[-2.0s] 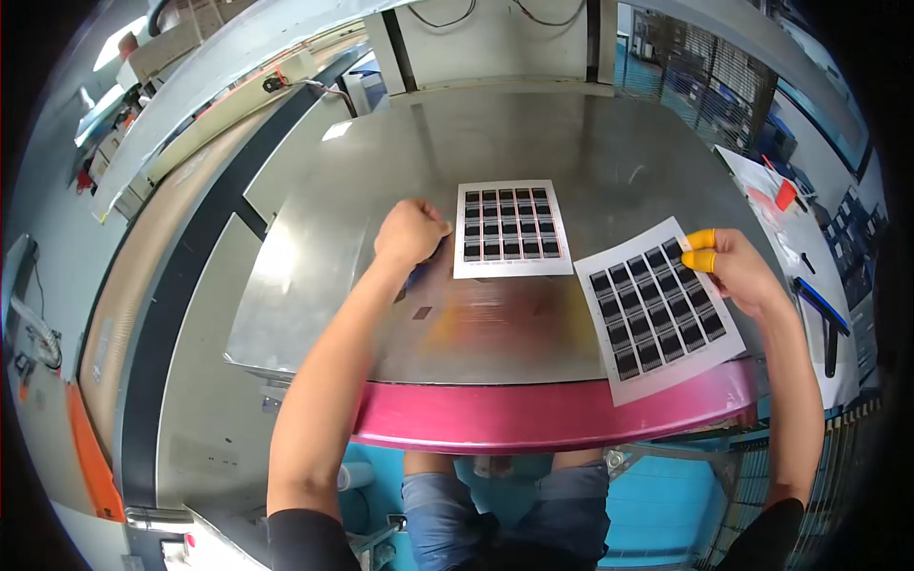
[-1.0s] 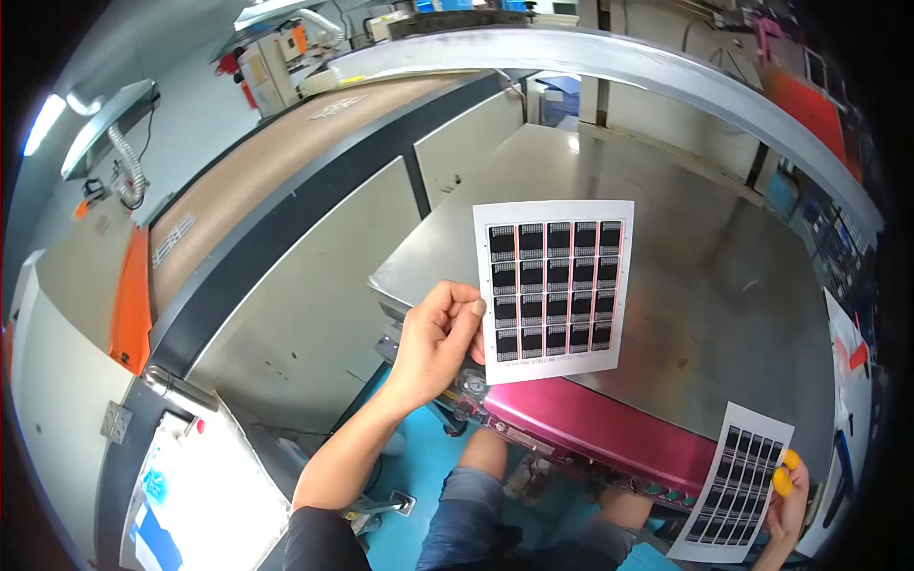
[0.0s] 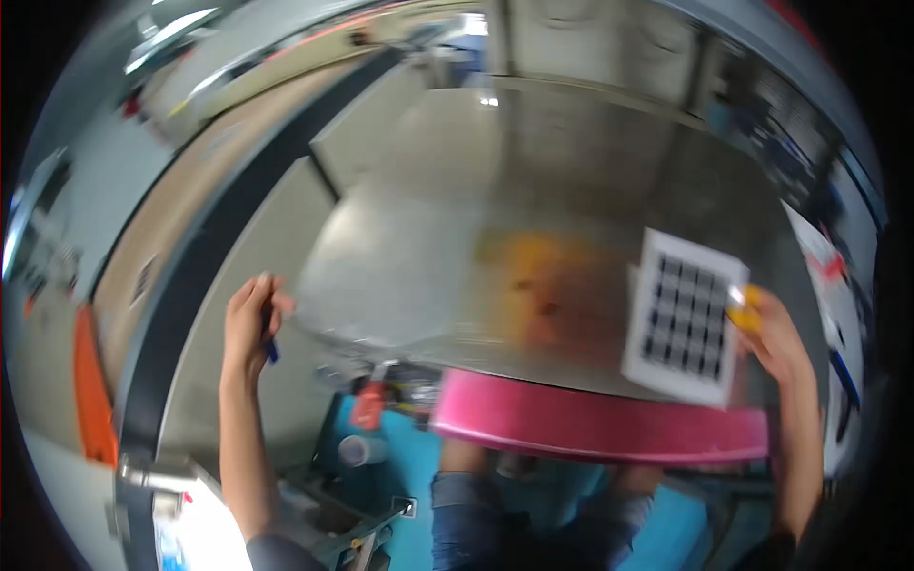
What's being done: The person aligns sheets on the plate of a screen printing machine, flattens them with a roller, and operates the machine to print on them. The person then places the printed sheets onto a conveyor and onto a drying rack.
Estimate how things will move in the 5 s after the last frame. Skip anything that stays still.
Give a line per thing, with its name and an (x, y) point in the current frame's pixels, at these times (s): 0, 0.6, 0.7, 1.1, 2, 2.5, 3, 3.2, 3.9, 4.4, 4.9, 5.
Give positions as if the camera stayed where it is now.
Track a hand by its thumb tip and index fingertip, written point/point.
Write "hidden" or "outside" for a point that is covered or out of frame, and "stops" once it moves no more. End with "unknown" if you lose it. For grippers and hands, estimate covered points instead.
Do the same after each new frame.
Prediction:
white sheet with black grid print: (685, 317) (630, 232) (627, 241) (635, 243) stops
blue roller with black handle: (844, 385) (844, 385) (844, 385) (844, 385) (844, 385) (844, 385) (837, 370) (843, 391) (604, 160) (834, 338) (851, 414) (851, 433)
small blue scraper: (270, 343) hidden hidden hidden hidden hidden hidden hidden hidden hidden hidden outside
left hand: (270, 275)/(282, 281) (591, 315)/(600, 263) (591, 315)/(599, 263) (594, 312)/(610, 261) (593, 310)/(608, 268) (591, 307)/(607, 269) (567, 296)/(585, 256) (566, 297)/(595, 251) (515, 382)/(535, 347) (451, 464)/(457, 440) (489, 525)/(493, 498) outside/(576, 563)
right hand: (735, 308)/(733, 304) (678, 220)/(668, 216) (684, 225)/(678, 217) (688, 320)/(683, 290) (689, 330)/(682, 300) (688, 331)/(683, 302) (841, 372)/(845, 371) (848, 411)/(851, 410) (621, 170)/(622, 154) (832, 386)/(842, 375) (834, 449)/(838, 446) (801, 481)/(807, 478)

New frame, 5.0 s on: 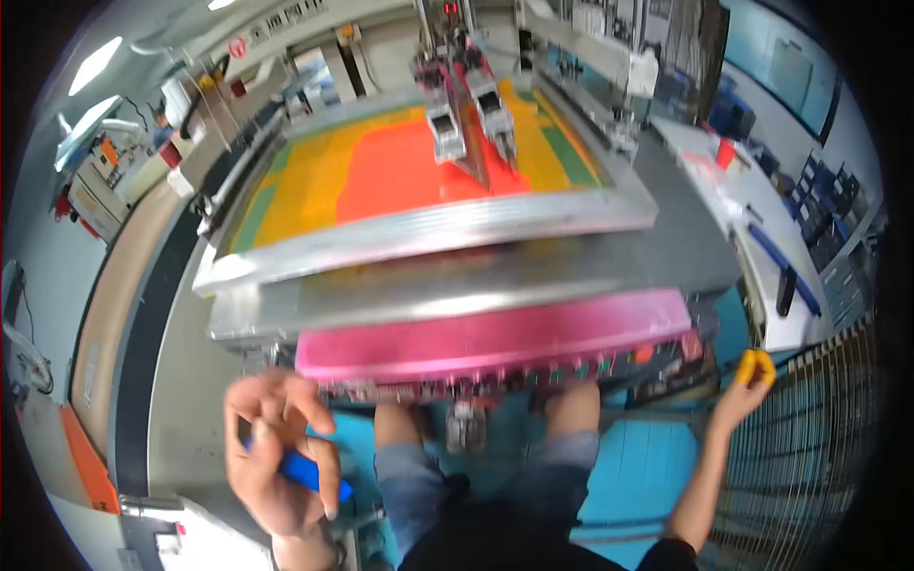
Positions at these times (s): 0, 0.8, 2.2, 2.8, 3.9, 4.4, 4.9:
white sheet with black grid print: (430, 205) (430, 205) (430, 205) (430, 205) (289, 334) (109, 392) (66, 408)
small blue scraper: (303, 470) hidden hidden (302, 334) hidden hidden hidden
right hand: (746, 356)/(754, 351) (534, 383)/(551, 382) (499, 406)/(513, 409) (477, 401)/(490, 400) (494, 447)/(490, 436) unknown

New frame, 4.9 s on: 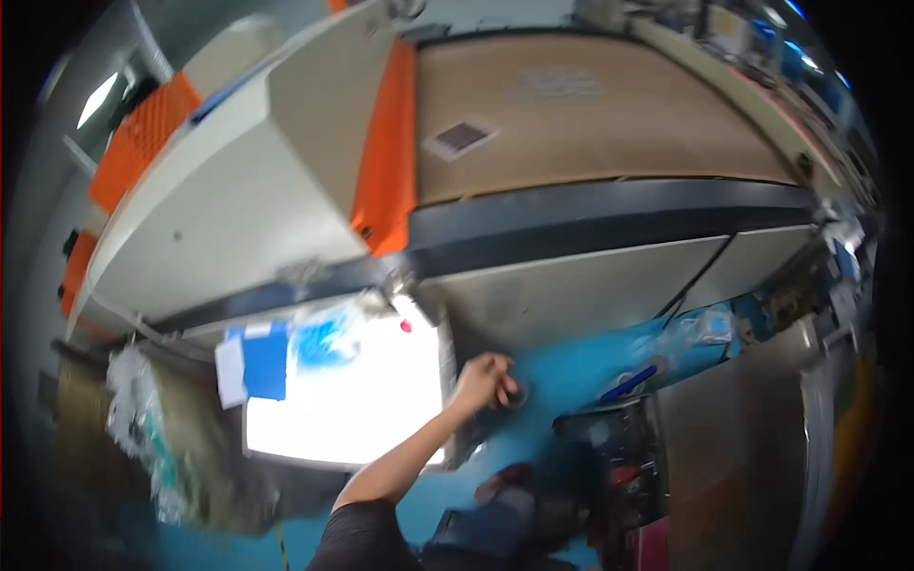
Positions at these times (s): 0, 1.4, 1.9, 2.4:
left hand: (506, 364)/(510, 364) (490, 510)/(515, 497) outside outside

